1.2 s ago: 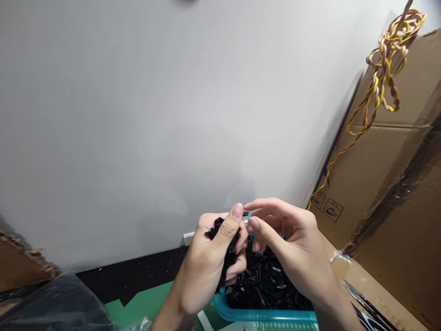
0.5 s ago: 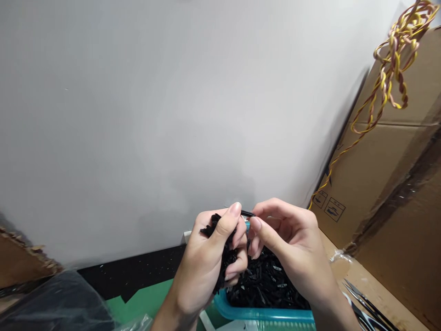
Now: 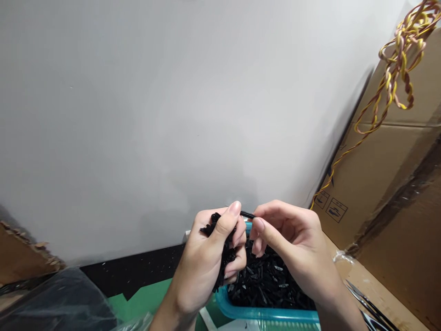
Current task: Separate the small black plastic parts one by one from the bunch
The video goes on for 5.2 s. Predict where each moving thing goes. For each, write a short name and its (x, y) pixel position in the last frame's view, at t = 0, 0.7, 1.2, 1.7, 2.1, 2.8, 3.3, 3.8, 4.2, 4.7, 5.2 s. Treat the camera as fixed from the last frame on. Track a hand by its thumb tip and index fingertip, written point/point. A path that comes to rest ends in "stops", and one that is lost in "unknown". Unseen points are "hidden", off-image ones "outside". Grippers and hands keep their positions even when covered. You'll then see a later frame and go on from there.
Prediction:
small black plastic part: hidden hidden hidden hidden (240, 226) (247, 222) (251, 215) (252, 214) (250, 212) (250, 214) (249, 217)
left hand: (254, 207)/(232, 245) (250, 206)/(233, 249) (245, 205)/(229, 248) (249, 203)/(232, 238) (252, 206)/(240, 231) (256, 209)/(243, 239) (261, 210)/(243, 248) (259, 205)/(242, 248) (257, 206)/(238, 245) (255, 206)/(234, 247) (255, 209)/(230, 247)
right hand: (246, 230)/(245, 228) (248, 223)/(246, 230) (246, 232)/(250, 226) (258, 212)/(254, 209) (245, 223)/(237, 231) (250, 215)/(251, 224) (247, 216)/(257, 219) (257, 206)/(258, 216) (256, 206)/(255, 223) (255, 211)/(253, 227) (255, 217)/(252, 235)

